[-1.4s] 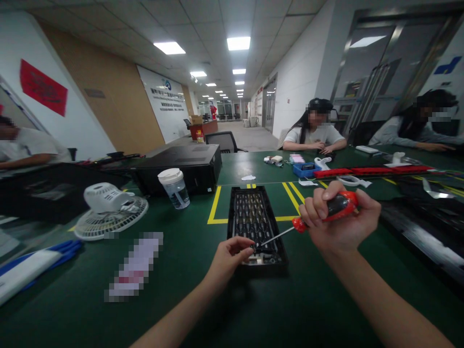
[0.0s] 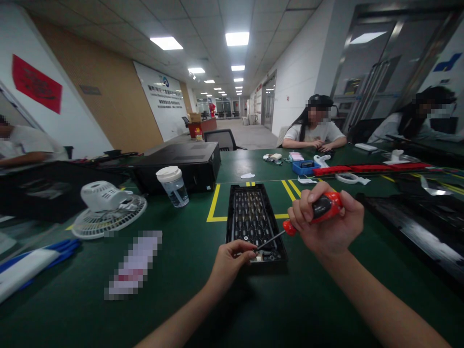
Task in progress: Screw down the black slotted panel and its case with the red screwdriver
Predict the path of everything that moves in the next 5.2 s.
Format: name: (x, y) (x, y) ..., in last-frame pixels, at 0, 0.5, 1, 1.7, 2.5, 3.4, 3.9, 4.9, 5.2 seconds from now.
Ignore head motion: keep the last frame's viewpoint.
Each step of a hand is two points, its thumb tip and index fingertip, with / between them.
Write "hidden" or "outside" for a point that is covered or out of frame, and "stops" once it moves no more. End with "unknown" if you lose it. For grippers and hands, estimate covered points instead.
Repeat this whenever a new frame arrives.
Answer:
red and black screwdriver: (306, 217) (300, 209) (263, 206) (260, 214) (257, 215) (256, 217) (257, 218) (260, 217) (262, 217)
left hand: (255, 253)/(256, 249) (228, 231)/(233, 228) (226, 235)/(231, 228) (226, 236)/(231, 230) stops
right hand: (343, 190)/(322, 204) (335, 177)/(312, 189) (269, 182)/(260, 187) (259, 193)/(253, 196) (257, 196)/(250, 198) (259, 201)/(250, 200) (256, 204)/(255, 204) (255, 206)/(262, 204) (256, 206)/(264, 205)

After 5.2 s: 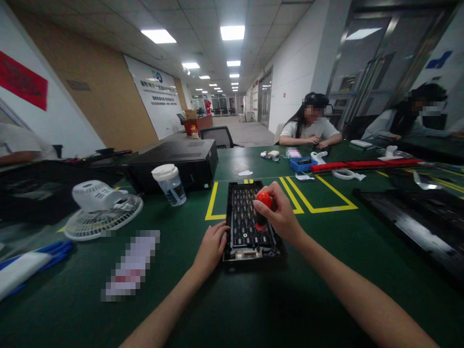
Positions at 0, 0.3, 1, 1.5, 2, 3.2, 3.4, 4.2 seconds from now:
right hand: (256, 203)/(263, 201) (255, 204)/(264, 201) (247, 208)/(265, 200) (240, 205)/(254, 196) (245, 200)/(251, 200) (263, 191)/(260, 199) (262, 192)/(262, 199) (258, 195)/(266, 199)

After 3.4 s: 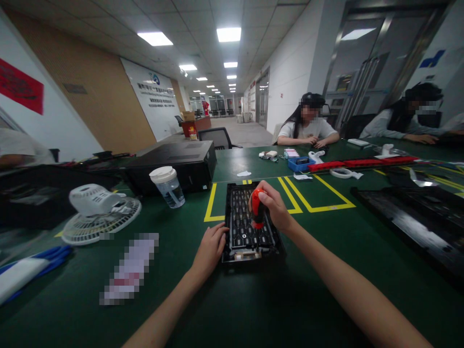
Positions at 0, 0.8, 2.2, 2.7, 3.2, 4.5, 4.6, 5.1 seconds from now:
right hand: (258, 193)/(259, 200) (255, 196)/(263, 199) (250, 200)/(262, 198) (250, 200)/(262, 198) (248, 202)/(260, 200) (248, 203)/(245, 197) (250, 204)/(249, 201) (260, 194)/(251, 203)

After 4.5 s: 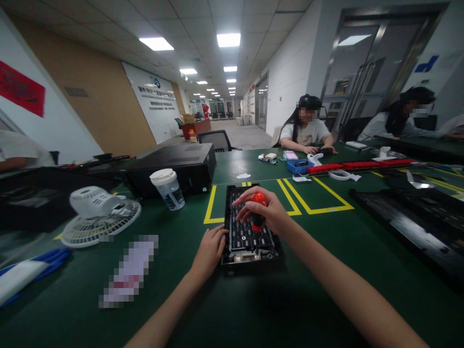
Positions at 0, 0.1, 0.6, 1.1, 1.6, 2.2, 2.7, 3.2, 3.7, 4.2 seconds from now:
right hand: (247, 205)/(244, 199) (249, 206)/(248, 202) (259, 196)/(250, 205) (259, 197)/(249, 204) (258, 196)/(250, 202) (258, 196)/(253, 200) (257, 197)/(253, 199) (257, 197)/(256, 198) (255, 197)/(258, 200) (253, 199)/(259, 201)

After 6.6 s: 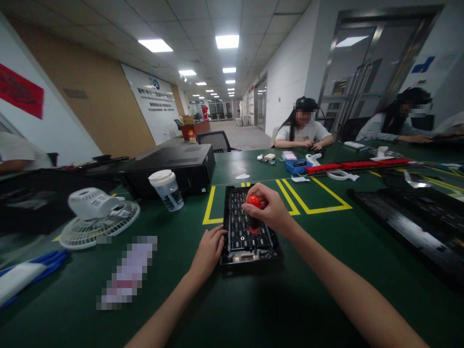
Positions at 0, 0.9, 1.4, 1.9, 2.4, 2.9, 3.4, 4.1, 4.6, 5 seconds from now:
right hand: (242, 209)/(250, 203) (246, 202)/(245, 202) (257, 196)/(246, 202) (256, 196)/(247, 201) (255, 197)/(247, 201) (253, 200)/(246, 202) (253, 199)/(250, 201) (251, 199)/(255, 201) (248, 201)/(255, 203) (247, 201)/(255, 203)

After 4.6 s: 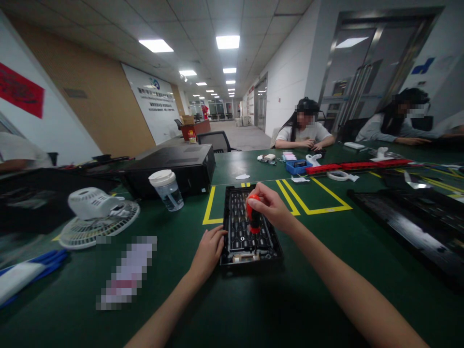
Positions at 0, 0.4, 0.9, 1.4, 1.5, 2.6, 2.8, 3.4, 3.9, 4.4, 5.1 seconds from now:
right hand: (248, 201)/(255, 203) (247, 201)/(255, 203) (247, 201)/(256, 202) (247, 202)/(259, 203) (248, 202)/(259, 203) (250, 203)/(240, 200) (250, 204)/(245, 203) (258, 198)/(249, 210) (255, 201)/(246, 208) (254, 202)/(246, 206) (251, 203)/(251, 205)

